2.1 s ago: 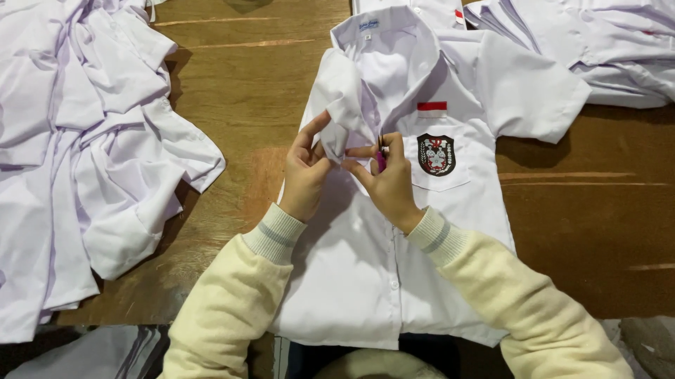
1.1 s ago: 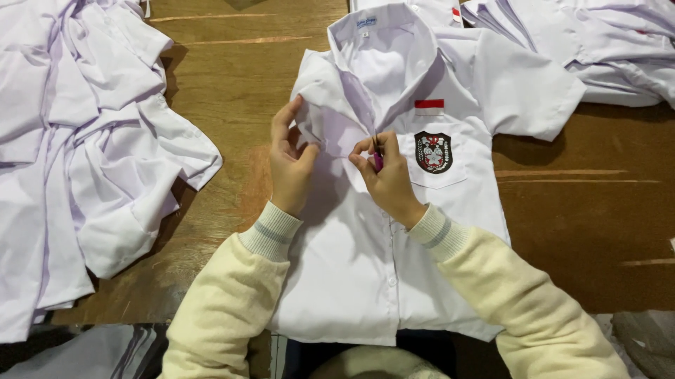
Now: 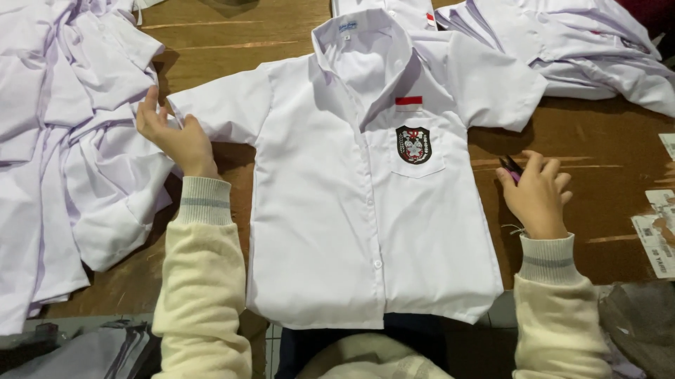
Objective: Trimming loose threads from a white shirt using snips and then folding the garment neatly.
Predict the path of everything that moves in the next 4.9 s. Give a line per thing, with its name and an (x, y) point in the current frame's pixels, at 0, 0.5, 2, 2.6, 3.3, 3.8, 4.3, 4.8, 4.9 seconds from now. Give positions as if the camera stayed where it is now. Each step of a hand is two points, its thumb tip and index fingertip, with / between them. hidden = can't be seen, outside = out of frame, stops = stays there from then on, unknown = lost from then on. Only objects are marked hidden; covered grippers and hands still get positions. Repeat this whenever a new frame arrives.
white short-sleeved shirt with chest badge: (369, 179) (374, 180) (373, 176) (376, 196) (375, 164) (370, 177) (369, 173) (373, 181) (372, 180)
black and purple thread snips: (513, 171) hidden (522, 181) stops
left hand: (186, 122)/(152, 90) (254, 92)/(245, 72) (274, 40)/(272, 33) (291, 140)/(294, 147) (292, 6)/(276, 8) (269, 30)/(270, 13) (300, 119)/(300, 105) (337, 87)/(339, 81) (336, 79)/(335, 84)
right hand: (500, 169)/(528, 156) (478, 148)/(493, 120) (446, 59)/(457, 44) (459, 146)/(463, 141) (466, 19)/(486, 19) (424, 83)/(432, 54) (386, 322)/(400, 316) (380, 332)/(388, 325) (379, 337)/(382, 329)

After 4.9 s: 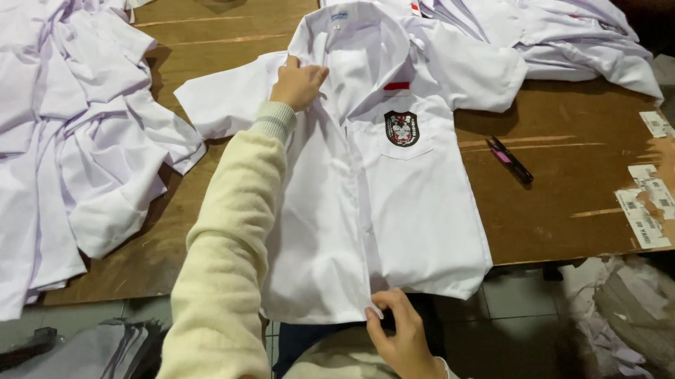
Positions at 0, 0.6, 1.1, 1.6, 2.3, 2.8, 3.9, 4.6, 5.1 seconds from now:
white short-sleeved shirt with chest badge: (361, 163) (343, 157) (343, 158) (347, 156) (348, 153) (351, 156) stops
left hand: (324, 67)/(323, 73) (271, 72)/(263, 46) (280, 66)/(276, 39) (282, 52)/(295, 42) (288, 51)/(292, 41) (295, 56)/(302, 51) (332, 139)/(337, 127) (337, 140)/(352, 136) (371, 108)/(364, 76)
right hand: (369, 311)/(373, 303) (281, 323)/(299, 336) (297, 327)/(304, 337) (331, 325)/(325, 324) (345, 320)/(339, 321) (370, 313)/(369, 310) (359, 192)/(352, 182) (435, 262)/(452, 275) (406, 300)/(407, 285)

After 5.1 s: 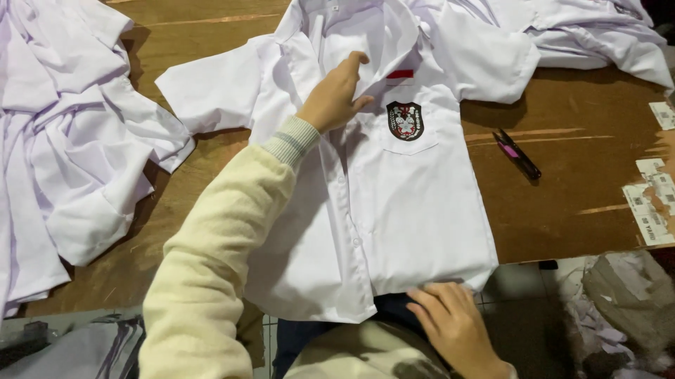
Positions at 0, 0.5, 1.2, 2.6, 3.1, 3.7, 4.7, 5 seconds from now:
left hand: (373, 100)/(366, 65) (345, 79)/(342, 77) (364, 122)/(361, 80) (417, 68)/(435, 22) (419, 161)/(423, 134) (419, 138)/(414, 93) (397, 103)/(387, 101) (394, 102)/(389, 102)
right hand: (410, 304)/(411, 289) (392, 295)/(379, 279) (394, 302)/(379, 283) (433, 307)/(424, 319) (485, 299)/(461, 293) (433, 303)/(436, 310) (418, 121)/(434, 107) (417, 118)/(426, 91)

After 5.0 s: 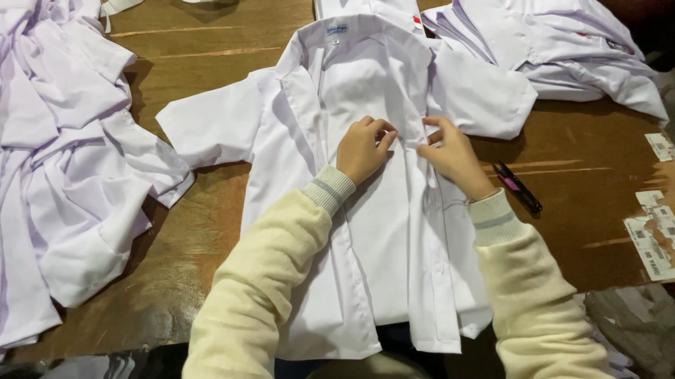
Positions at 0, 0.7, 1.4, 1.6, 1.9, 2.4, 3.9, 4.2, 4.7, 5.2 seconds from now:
left hand: (396, 133)/(391, 132) (386, 136)/(387, 135) (364, 221)/(363, 209) (367, 217)/(365, 212) (362, 215)/(361, 211) (371, 216)/(367, 213) outside outside (316, 376)/(327, 364) (253, 182)/(254, 153)
right hand: (419, 149)/(427, 122) (450, 141)/(445, 123) (444, 143)/(444, 126) (442, 143)/(442, 127) (442, 142)/(441, 127) (439, 142)/(439, 127) (423, 166)/(424, 143) (441, 265)/(448, 254) (359, 340)/(346, 302) (441, 130)/(446, 113)

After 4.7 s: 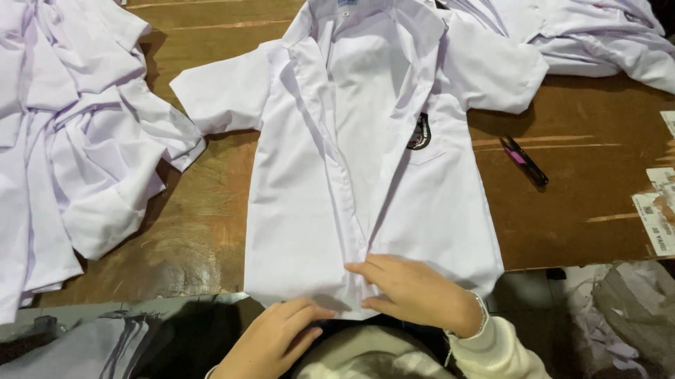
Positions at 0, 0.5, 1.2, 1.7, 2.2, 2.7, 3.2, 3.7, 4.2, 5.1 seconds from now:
left hand: (319, 331)/(330, 321) (264, 146)/(265, 118) (328, 55)/(327, 23) (355, 81)/(351, 59) (361, 86)/(354, 57) (343, 49)/(334, 50) (360, 48)/(359, 42) (363, 62)/(360, 57) (368, 58)/(361, 53) (368, 65)/(362, 58)
right hand: (362, 300)/(350, 265) (448, 101)/(454, 86) (367, 82)/(358, 62) (359, 90)/(366, 64) (371, 73)/(383, 66) (403, 45)/(413, 44) (383, 66)/(381, 40) (376, 62)/(367, 51) (373, 66)/(374, 55) (375, 69)/(373, 52)

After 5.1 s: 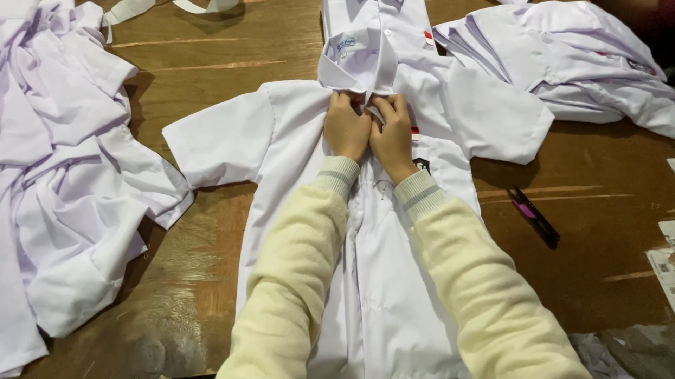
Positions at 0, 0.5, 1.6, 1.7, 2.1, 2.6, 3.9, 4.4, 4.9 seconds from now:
white short-sleeved shirt with chest badge: (361, 211) (361, 211) (360, 209) (360, 209) (361, 209) (359, 209) (358, 232) (370, 253) (395, 240)
left hand: (365, 109)/(358, 102) (369, 108)/(353, 100) (363, 96)/(360, 94) (361, 95)/(359, 93) (361, 98)/(360, 95) (355, 102)/(355, 98) (210, 118)/(182, 96) (188, 87)/(163, 77) (220, 174)/(205, 144)
right hand: (373, 116)/(371, 99) (379, 111)/(372, 97) (377, 86)/(378, 93) (373, 87)/(370, 94) (374, 93)/(370, 93) (378, 94)/(375, 95) (263, 377)/(226, 367) outside outside

